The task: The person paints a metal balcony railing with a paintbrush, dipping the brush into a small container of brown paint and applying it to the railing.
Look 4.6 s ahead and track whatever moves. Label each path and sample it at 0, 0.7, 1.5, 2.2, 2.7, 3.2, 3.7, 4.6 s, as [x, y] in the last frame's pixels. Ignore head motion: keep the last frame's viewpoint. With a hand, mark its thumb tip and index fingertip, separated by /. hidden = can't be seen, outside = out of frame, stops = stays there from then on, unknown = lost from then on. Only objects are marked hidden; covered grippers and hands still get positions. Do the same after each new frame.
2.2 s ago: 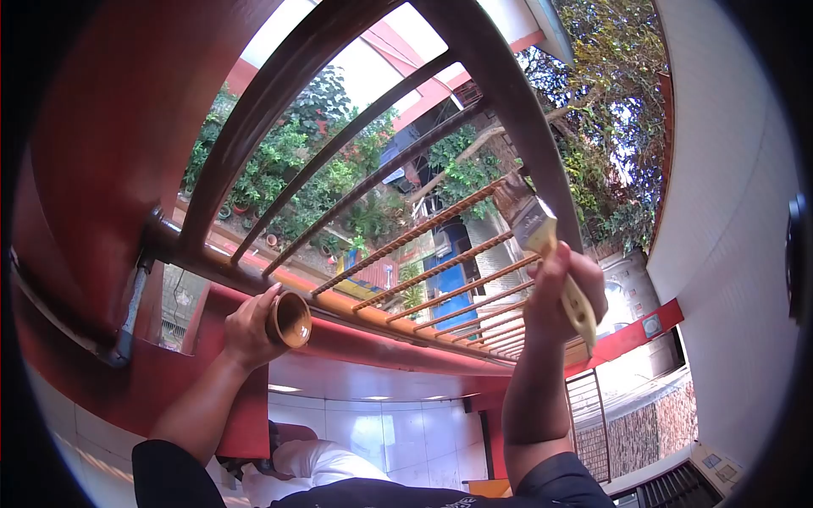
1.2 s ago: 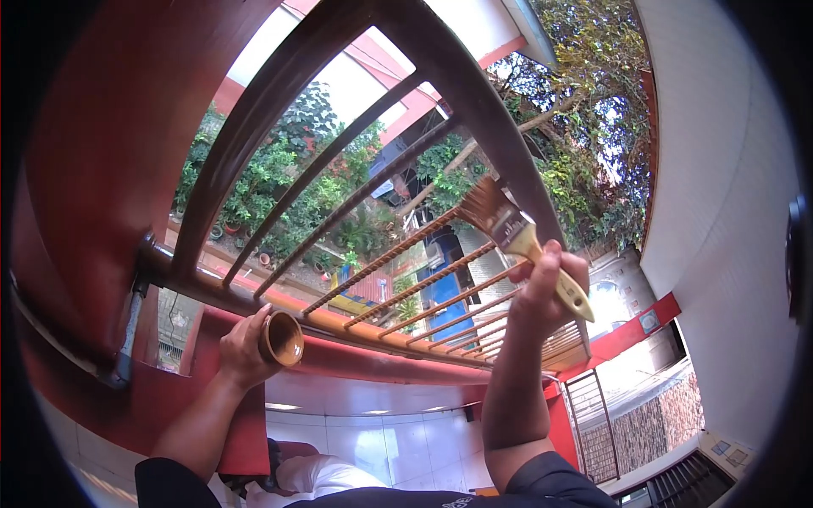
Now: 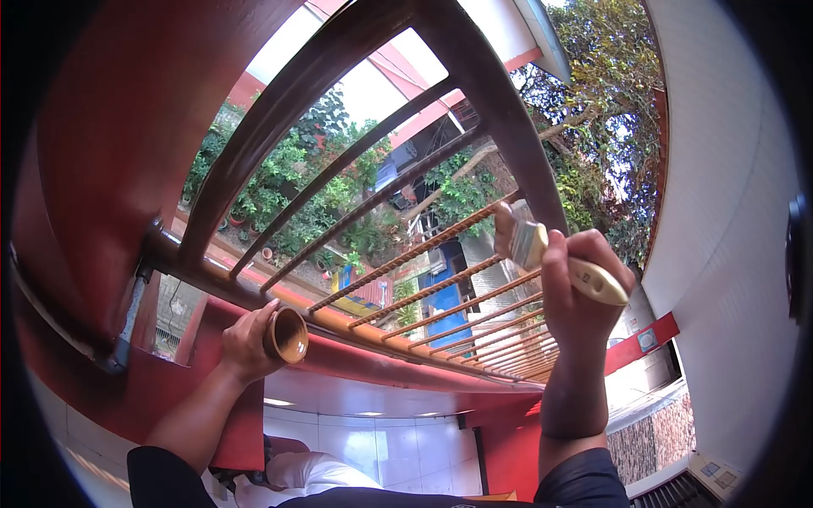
paintbrush with cream handle: [551, 254] [498, 279] [490, 284] [446, 296] [419, 310] [415, 312] [392, 323] [428, 317]
right hand: [556, 236]/[559, 258] [503, 283]/[502, 295] [484, 303]/[487, 308] [453, 313]/[459, 315] [441, 321]/[447, 323] [425, 320]/[428, 329] [400, 335]/[406, 337] [427, 322]/[429, 334]

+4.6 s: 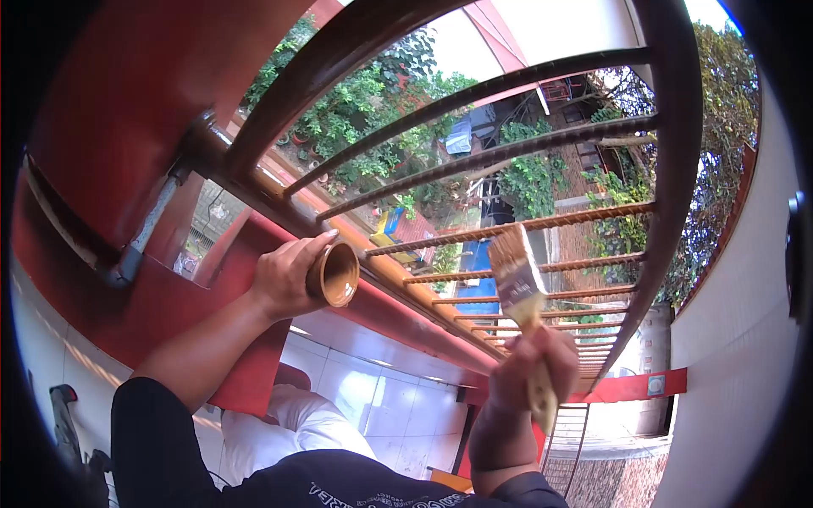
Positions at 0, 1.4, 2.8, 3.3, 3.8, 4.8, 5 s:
paintbrush with cream handle: [526, 314] [446, 312] [440, 342] [465, 367] [427, 420] [351, 441] [353, 445]
small cup of brown paint: [332, 274] [332, 272] [334, 280] [339, 299] [348, 356] [313, 396] [318, 388]
left hand: [339, 286]/[332, 231] [342, 289]/[332, 226] [339, 306]/[334, 235] [343, 330]/[343, 257] [331, 380]/[365, 325] [314, 394]/[341, 387] [313, 389]/[344, 374]
right hand: [523, 319]/[519, 334] [447, 327]/[454, 333] [457, 372]/[461, 357] [475, 410]/[492, 376] [459, 451]/[446, 434] [335, 424]/[338, 427] [356, 438]/[355, 438]

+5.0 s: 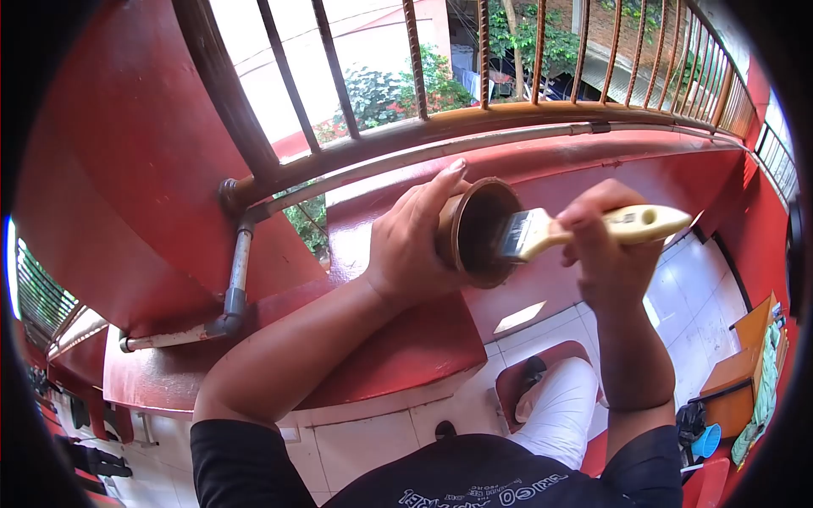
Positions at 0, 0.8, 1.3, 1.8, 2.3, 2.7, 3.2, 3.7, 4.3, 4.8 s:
paintbrush with cream handle: [574, 231] [570, 181] [456, 16] [445, 54] [443, 62] [416, 108] [483, 14] [504, 21] [532, 22] [554, 24]
small cup of brown paint: [480, 232] [422, 188] [392, 231] [386, 226] [395, 234] [395, 238] [395, 233] [400, 246] [406, 251] [408, 262]
left hand: [498, 260]/[454, 158] [461, 245]/[390, 134] [419, 281]/[369, 164] [417, 278]/[369, 167] [422, 286]/[378, 171] [421, 290]/[379, 172] [420, 283]/[380, 173] [412, 296]/[378, 186] [423, 303]/[395, 190] [421, 321]/[406, 205]
right hand: [556, 207]/[567, 221] [624, 182]/[599, 185] [450, 40]/[449, 21] [442, 81]/[438, 74] [445, 45]/[449, 51] [417, 99]/[420, 97] outside/[489, 3] outside/[511, 8] [586, 7]/[579, 11] [607, 27]/[586, 35]

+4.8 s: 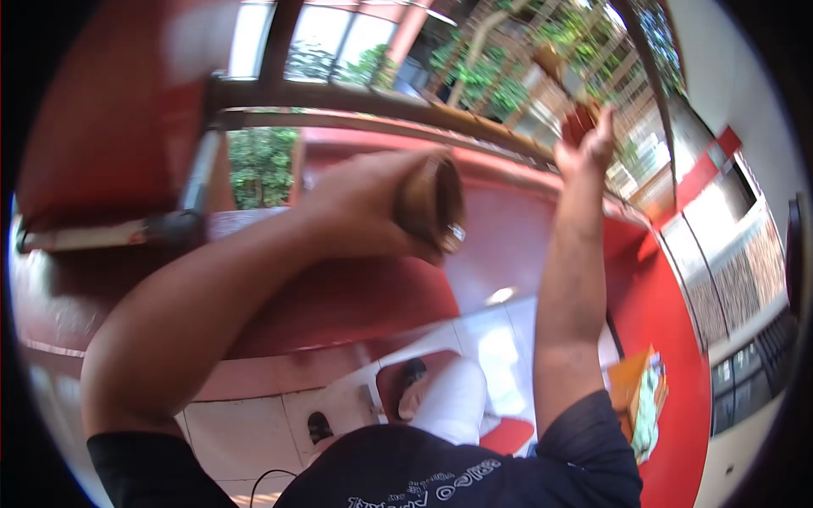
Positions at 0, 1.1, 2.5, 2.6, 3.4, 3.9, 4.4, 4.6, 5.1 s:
paintbrush with cream handle: [570, 86] [466, 96] [440, 88] [466, 95] [450, 68] [436, 65] [419, 132] [495, 142] [520, 153]
small cup of brown paint: [431, 203] [431, 206] [436, 207] [439, 209] [445, 225] [442, 224] [451, 233] [453, 238] [448, 241]
left hand: [427, 262]/[443, 156] [425, 260]/[439, 158] [433, 268]/[452, 157] [433, 269]/[454, 159] [432, 283]/[464, 169] [429, 284]/[461, 169] [435, 295]/[474, 180] [434, 296]/[475, 183] [436, 307]/[468, 190]
right hand: [607, 106]/[588, 103] [457, 106]/[461, 98] [454, 73]/[448, 83] [469, 74]/[463, 84] [457, 48]/[451, 61] [446, 51]/[442, 64] [421, 131]/[422, 127] [491, 134]/[492, 135] [522, 149]/[520, 150]

